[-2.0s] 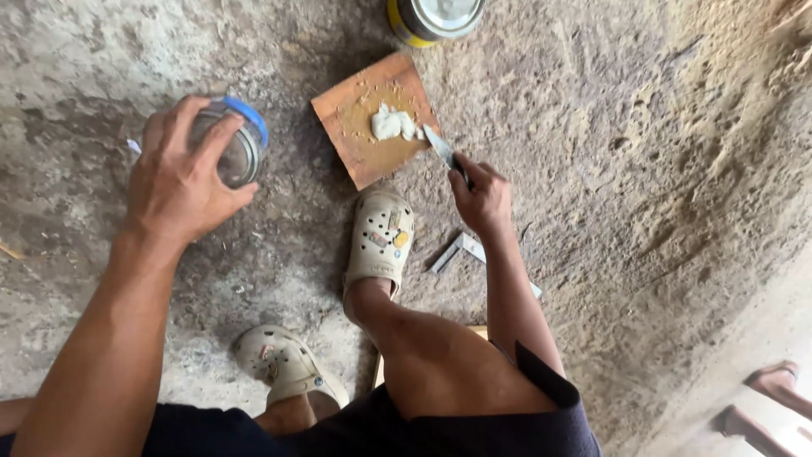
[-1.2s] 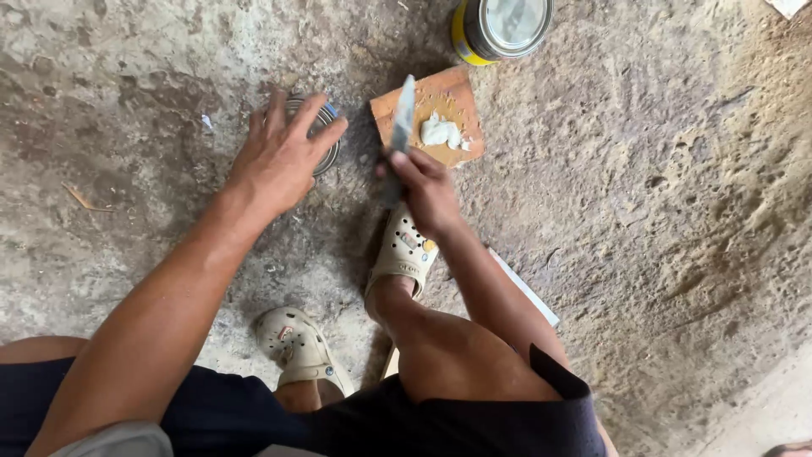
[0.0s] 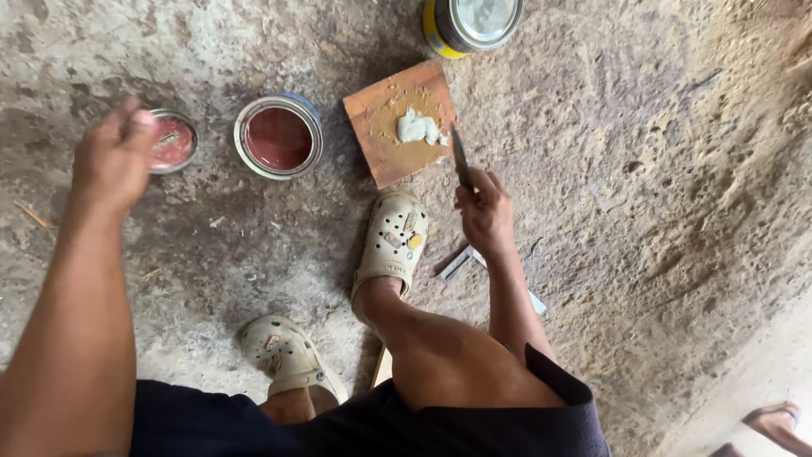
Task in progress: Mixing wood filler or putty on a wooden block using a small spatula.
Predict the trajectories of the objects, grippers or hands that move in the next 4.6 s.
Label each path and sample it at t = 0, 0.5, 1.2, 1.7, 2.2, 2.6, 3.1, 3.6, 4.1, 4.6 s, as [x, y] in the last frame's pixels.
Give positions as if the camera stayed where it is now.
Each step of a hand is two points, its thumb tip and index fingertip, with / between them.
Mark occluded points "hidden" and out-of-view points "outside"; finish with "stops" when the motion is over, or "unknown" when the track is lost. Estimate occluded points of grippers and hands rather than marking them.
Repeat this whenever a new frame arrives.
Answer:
blue-labelled filler can: [279, 136] [317, 154] [321, 148] [323, 146] [304, 148] [291, 147] [292, 148] [295, 152] [311, 150] [316, 155]
round metal can lid: [165, 141] [149, 148] stops
small metal spatula: [462, 165] [357, 162] [345, 181] [348, 184] [366, 179] [335, 190] [336, 176] [338, 184] [362, 187] [366, 205]
left hand: [166, 112]/[160, 94] [331, 207]/[305, 121] [333, 218]/[326, 135] [335, 208]/[330, 131] [313, 199]/[271, 113] [304, 203]/[254, 116] [306, 204]/[256, 116] [308, 208]/[256, 115] [320, 208]/[285, 117] [325, 207]/[297, 118]
right hand: [462, 185]/[460, 172] [392, 176]/[377, 161] [375, 190]/[359, 177] [362, 188]/[364, 184] [381, 186]/[382, 181] [347, 207]/[355, 189] [348, 192]/[348, 199] [350, 202]/[350, 198] [367, 211]/[363, 180] [386, 221]/[372, 205]

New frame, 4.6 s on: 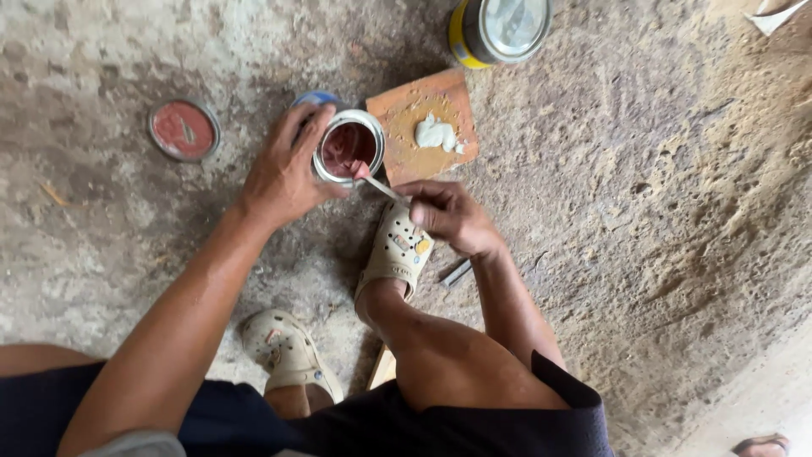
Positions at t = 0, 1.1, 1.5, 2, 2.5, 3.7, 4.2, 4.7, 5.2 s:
blue-labelled filler can: [343, 141] [331, 131] [336, 131] [349, 133] [352, 124] [322, 129] stops
round metal can lid: [184, 129] [184, 129] [184, 129] [184, 129] [184, 129] [184, 129] [197, 123] [217, 79] [287, 101]
small metal spatula: [391, 193] [472, 141] [472, 143] [377, 152] [379, 153] [378, 169] [370, 158] [368, 166] [376, 165]
left hand: [347, 193]/[329, 101] [328, 190]/[304, 91] [331, 188]/[309, 94] [349, 200]/[356, 118] [347, 200]/[364, 126] [284, 179]/[257, 81] [230, 157]/[180, 86] [246, 109]/[173, 47] [281, 134]/[255, 106]
right hand: [410, 210]/[396, 194] [488, 159]/[479, 141] [494, 168]/[472, 146] [405, 184]/[387, 162] [403, 171]/[372, 156] [374, 195]/[388, 167] [382, 186]/[375, 172] [381, 184]/[375, 181] [382, 182]/[370, 158]

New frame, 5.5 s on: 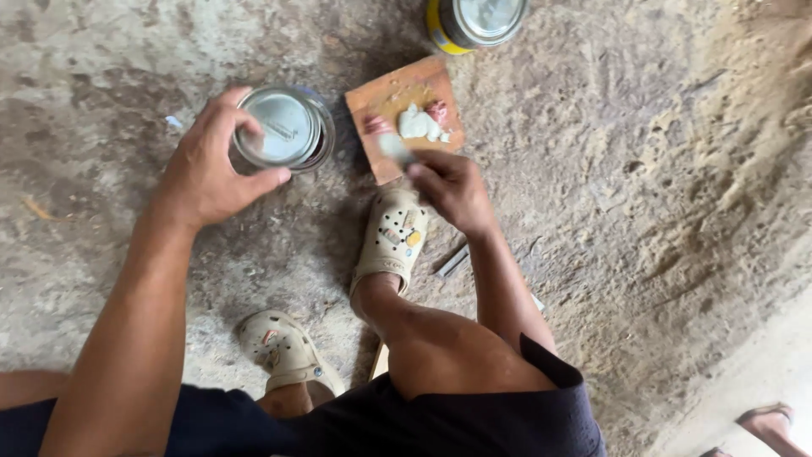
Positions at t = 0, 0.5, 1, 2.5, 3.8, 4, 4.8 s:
blue-labelled filler can: [304, 137] [314, 133] hidden outside stops
round metal can lid: [275, 127] [312, 129] hidden hidden outside stops
small metal spatula: [401, 155] [465, 157] [467, 159] [483, 123] [449, 156] [452, 135] [457, 118]
square wooden block: [406, 118] [406, 118] [406, 118] [420, 103] [420, 111] [421, 109] [423, 97]
left hand: [281, 170]/[253, 112] [314, 182]/[338, 97] unknown
right hand: [406, 174]/[404, 172] [470, 171]/[468, 159] [476, 177]/[471, 162] [486, 154]/[464, 140] [458, 166]/[445, 149] [481, 146]/[461, 129] [483, 137]/[466, 129]

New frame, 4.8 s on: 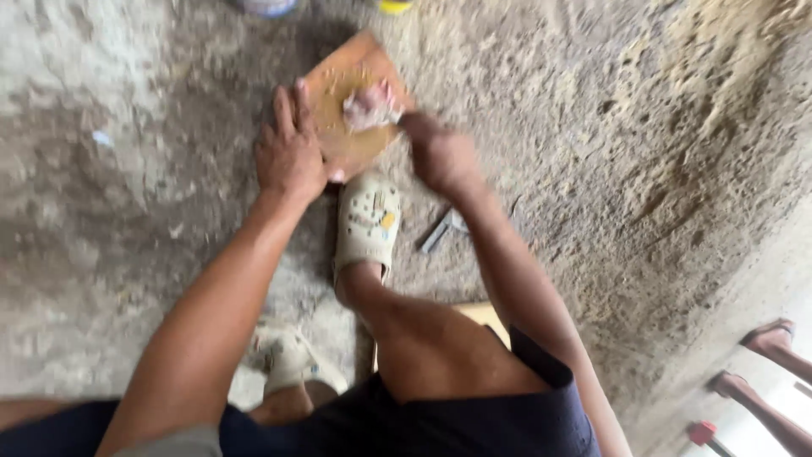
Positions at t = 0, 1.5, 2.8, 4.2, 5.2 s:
small metal spatula: [397, 119] [419, 153] [411, 152] [417, 121] [389, 132]
square wooden block: [355, 105] [365, 121] [360, 121] [358, 107] [356, 114]
right hand: [427, 135]/[409, 128] [417, 159]/[405, 147] [423, 163]/[423, 147] [422, 144]/[411, 136] [418, 142]/[394, 130]

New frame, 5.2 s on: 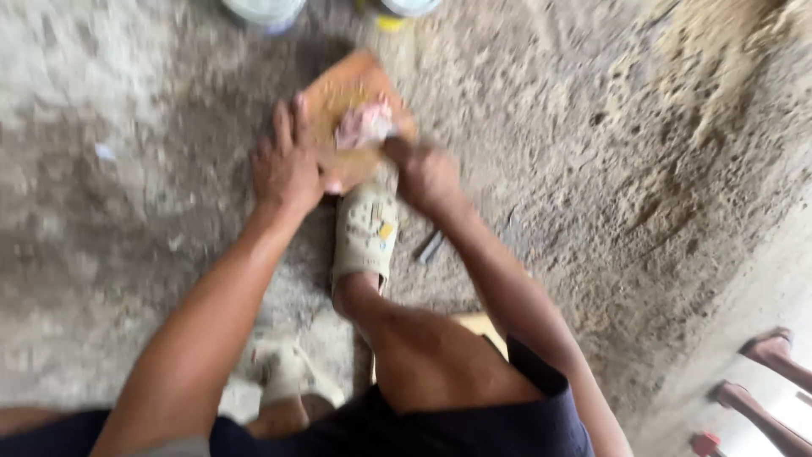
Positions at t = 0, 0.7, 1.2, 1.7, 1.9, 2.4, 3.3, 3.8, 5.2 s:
small metal spatula: [388, 140] [409, 133] [392, 157] [392, 134] [396, 124] [386, 153] [400, 127] [397, 137] [376, 170]
square wooden block: [355, 121] [357, 103] [355, 122] [356, 113] [353, 111] [350, 126] [360, 100] [353, 125] [350, 133]
right hand: [418, 149]/[394, 137] [426, 155]/[402, 150] [412, 165]/[382, 148] [424, 147]/[406, 137] [424, 160]/[403, 154] [409, 158]/[394, 150] [406, 168]/[395, 151] [403, 153]/[389, 138] [411, 165]/[384, 150]

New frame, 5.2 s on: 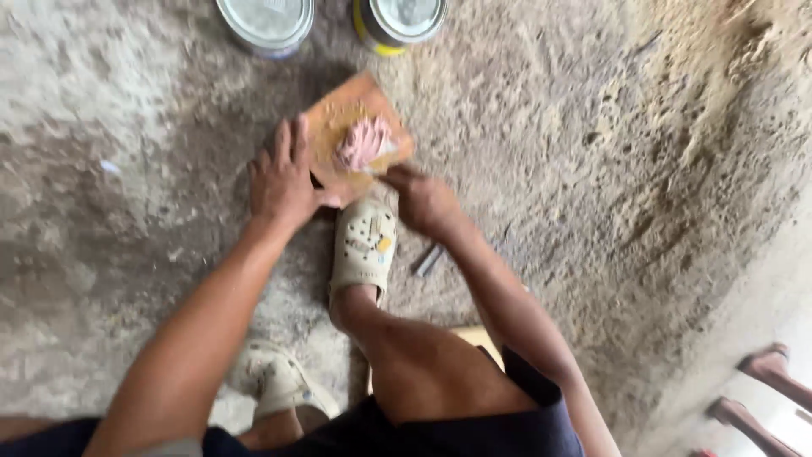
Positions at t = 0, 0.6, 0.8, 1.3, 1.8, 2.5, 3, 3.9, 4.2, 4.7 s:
small metal spatula: [378, 175] [403, 139] [374, 185] [398, 144] [407, 137] [405, 148] [396, 157] [403, 134] [388, 156] [397, 133]
square wooden block: [354, 138] [359, 117] [355, 132] [359, 116] [356, 126] [362, 126] [352, 141] [356, 123] stops
right hand: [413, 171]/[387, 155] [414, 168]/[385, 160] [415, 187]/[389, 174] [416, 170]/[396, 155] [424, 174]/[408, 152] [407, 174]/[394, 155] [419, 176]/[393, 152] [425, 158]/[384, 139] [412, 166]/[379, 153] [425, 154]/[400, 139]

